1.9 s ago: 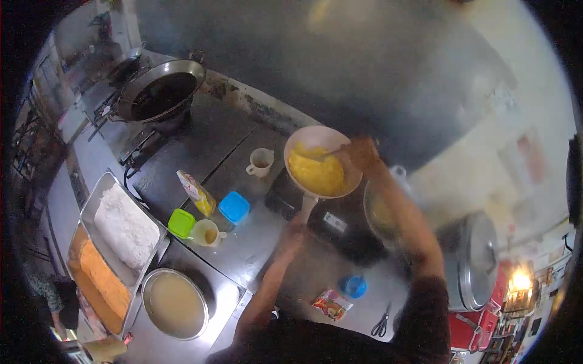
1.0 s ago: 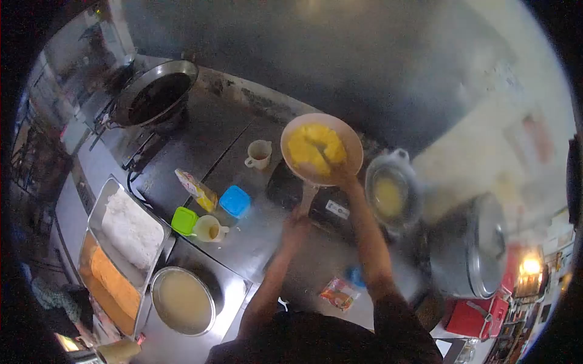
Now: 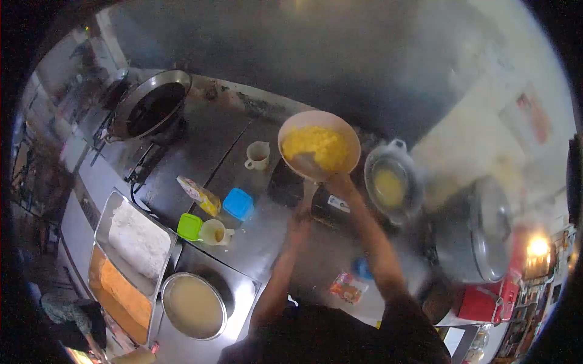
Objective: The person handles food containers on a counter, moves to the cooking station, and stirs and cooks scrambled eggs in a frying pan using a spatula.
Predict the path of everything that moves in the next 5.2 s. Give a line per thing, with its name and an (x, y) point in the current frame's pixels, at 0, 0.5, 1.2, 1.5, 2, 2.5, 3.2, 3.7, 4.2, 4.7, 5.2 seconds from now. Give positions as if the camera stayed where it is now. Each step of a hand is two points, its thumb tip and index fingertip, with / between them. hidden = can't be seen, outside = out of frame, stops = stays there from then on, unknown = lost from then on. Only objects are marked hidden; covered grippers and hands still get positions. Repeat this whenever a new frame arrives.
slotted spatula: (316, 171) (327, 163) (325, 151) (340, 153) (351, 159) (320, 130) (330, 164) (328, 154) (326, 159) (336, 153) (336, 146)
right hand: (334, 179)/(336, 173) (346, 175)/(351, 166) (329, 162)/(330, 152) (341, 167)/(340, 156) (368, 164)/(364, 154) (342, 129)/(340, 123) (361, 161)/(361, 161) (350, 166)/(349, 162) (342, 168)/(341, 163) (348, 172)/(347, 165) (339, 163)/(338, 155)

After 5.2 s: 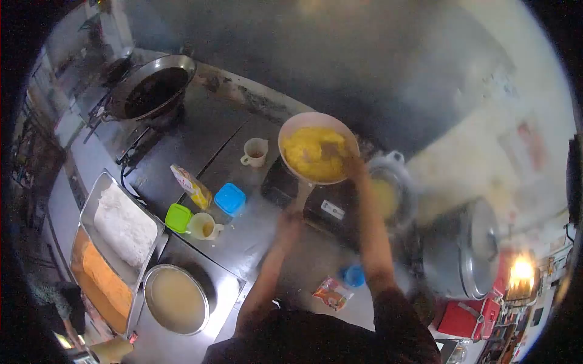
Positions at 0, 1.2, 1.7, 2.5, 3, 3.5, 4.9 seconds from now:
slotted spatula: (336, 152) (325, 163) (357, 158) (325, 164) (329, 160) (365, 144) (348, 159)
right hand: (338, 169)/(337, 161) (338, 175)/(340, 163) (371, 165)/(373, 162) (339, 177)/(340, 165) (350, 170)/(350, 167) (366, 154)/(369, 144) (365, 165)/(360, 161)

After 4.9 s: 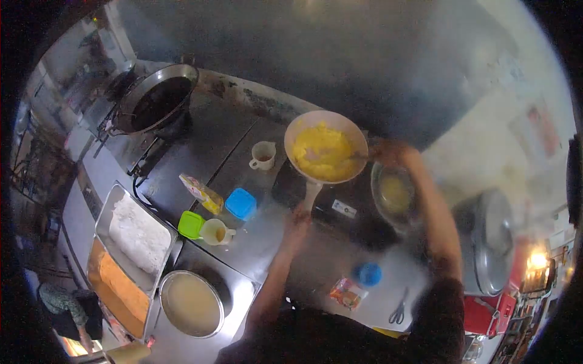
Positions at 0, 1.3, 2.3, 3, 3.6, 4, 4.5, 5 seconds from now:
slotted spatula: (356, 157) (358, 140) (319, 150) (336, 151) (342, 149) (361, 164) (339, 138) (339, 154)
right hand: (373, 162)/(368, 159) (374, 129)/(379, 126) (347, 162)/(347, 158) (335, 161)/(337, 154) (336, 160)/(340, 153) (372, 168)/(378, 163) (336, 154)/(341, 150) (338, 161)/(342, 156)

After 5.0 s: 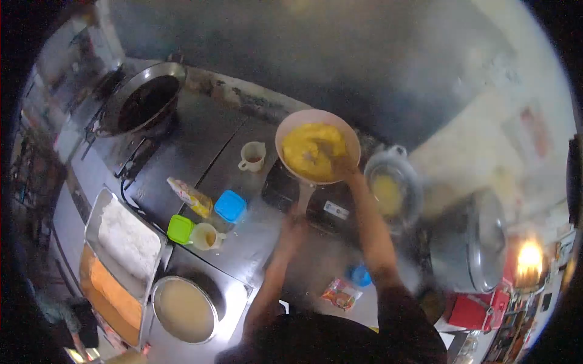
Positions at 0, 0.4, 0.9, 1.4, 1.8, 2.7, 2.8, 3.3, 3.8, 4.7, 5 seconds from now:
slotted spatula: (331, 155) (327, 152) (349, 149) (331, 134) (329, 173) (328, 162) (335, 152) (358, 164) (324, 134) (343, 171) (331, 141)
right hand: (330, 162)/(333, 156) (336, 156)/(338, 150) (358, 158)/(361, 156) (358, 127)/(354, 123) (348, 179)/(349, 173) (345, 167)/(345, 160) (348, 160)/(348, 154) (373, 162)/(373, 157) (331, 156)/(331, 149) (358, 172)/(358, 166) (329, 151)/(329, 144)

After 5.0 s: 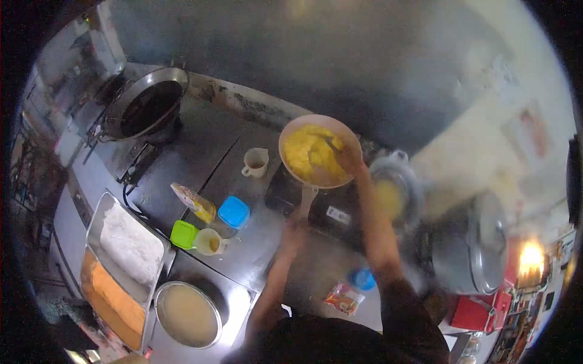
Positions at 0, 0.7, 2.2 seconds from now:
slotted spatula: (333, 147) (335, 162) (331, 179)
left hand: (303, 222)/(298, 211) (305, 223)/(301, 211) (292, 223)/(286, 211)
right hand: (331, 157)/(331, 150) (357, 175)/(355, 170) (372, 283)/(378, 269)

